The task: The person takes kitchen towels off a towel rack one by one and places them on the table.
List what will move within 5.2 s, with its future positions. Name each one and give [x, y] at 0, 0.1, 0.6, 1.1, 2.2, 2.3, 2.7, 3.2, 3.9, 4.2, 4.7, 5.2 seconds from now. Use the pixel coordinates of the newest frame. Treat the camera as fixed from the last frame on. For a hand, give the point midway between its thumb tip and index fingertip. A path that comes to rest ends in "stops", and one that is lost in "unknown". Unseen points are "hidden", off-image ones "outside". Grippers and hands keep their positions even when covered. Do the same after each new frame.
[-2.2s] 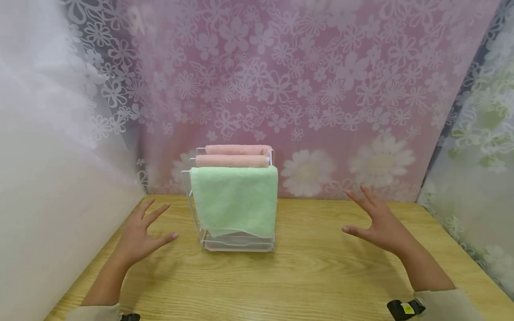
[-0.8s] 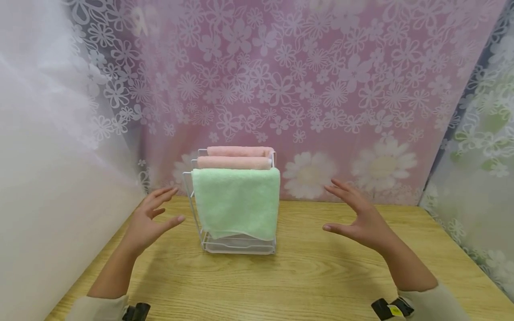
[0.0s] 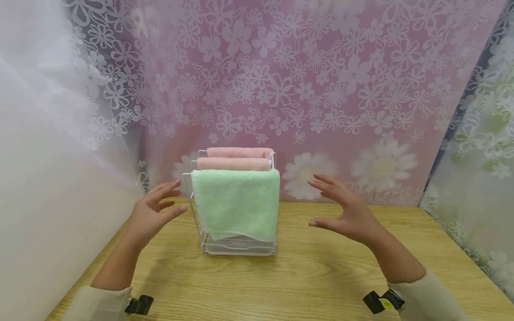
left hand: [189, 193] [189, 192] [190, 187] [191, 183] [194, 177] stops
right hand: [315, 203] [314, 202] [306, 199] [298, 195] [274, 182] [271, 181] [260, 180] [255, 178] [251, 177] [245, 178] [244, 174] [246, 170]

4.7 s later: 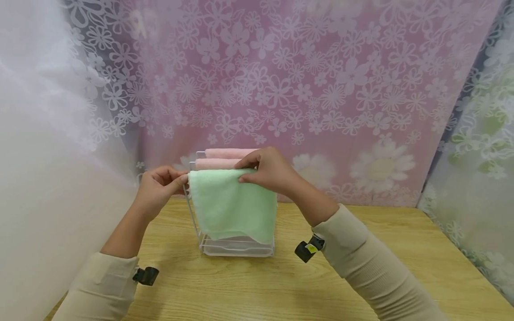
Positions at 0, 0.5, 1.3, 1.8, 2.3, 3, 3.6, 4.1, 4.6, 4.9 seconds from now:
light green towel: [234, 203] [235, 201] [236, 201] [240, 202] [242, 205] [243, 209] [246, 212] [249, 214] stops
right hand: [242, 175] [244, 170] [247, 173] [253, 176] [256, 181] [260, 189] [263, 198] [268, 202] [271, 207] [274, 209]

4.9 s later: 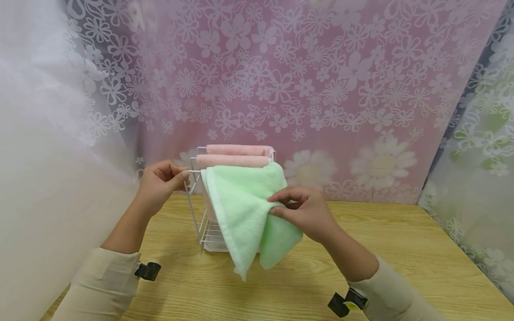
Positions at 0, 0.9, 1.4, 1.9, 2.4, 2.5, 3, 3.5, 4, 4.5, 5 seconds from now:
light green towel: [253, 214] [263, 238] [276, 247] [289, 253] [303, 257] [303, 255] [310, 250] [320, 245] [321, 244] [321, 244] [319, 236]
right hand: [275, 206] [281, 216] [289, 215] [300, 221] [313, 219] [316, 218] [324, 213] [332, 209] [332, 209] [332, 213] [329, 206]

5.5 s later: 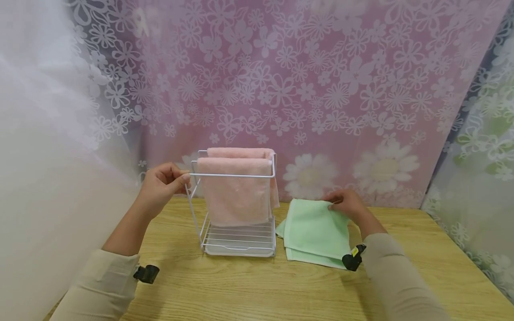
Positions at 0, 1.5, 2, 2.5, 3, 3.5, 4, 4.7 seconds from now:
right hand: [331, 203] [324, 195] [317, 194] [315, 195] [313, 189] [308, 187] [302, 184] [295, 175]

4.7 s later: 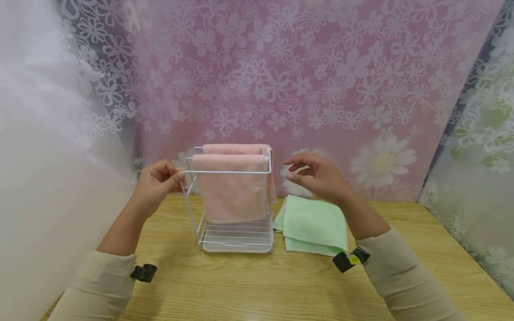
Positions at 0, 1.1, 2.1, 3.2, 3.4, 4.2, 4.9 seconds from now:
right hand: [291, 171] [272, 159] [244, 154] [235, 161] [235, 161] [236, 157] [238, 150]

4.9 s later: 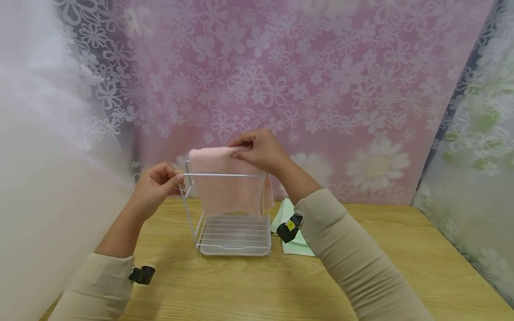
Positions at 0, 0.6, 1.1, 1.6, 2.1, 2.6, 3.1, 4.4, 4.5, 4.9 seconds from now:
right hand: [237, 152] [238, 154] [238, 161] [240, 163] [241, 169] [243, 175] [247, 179] [256, 192] [258, 193] [265, 198]

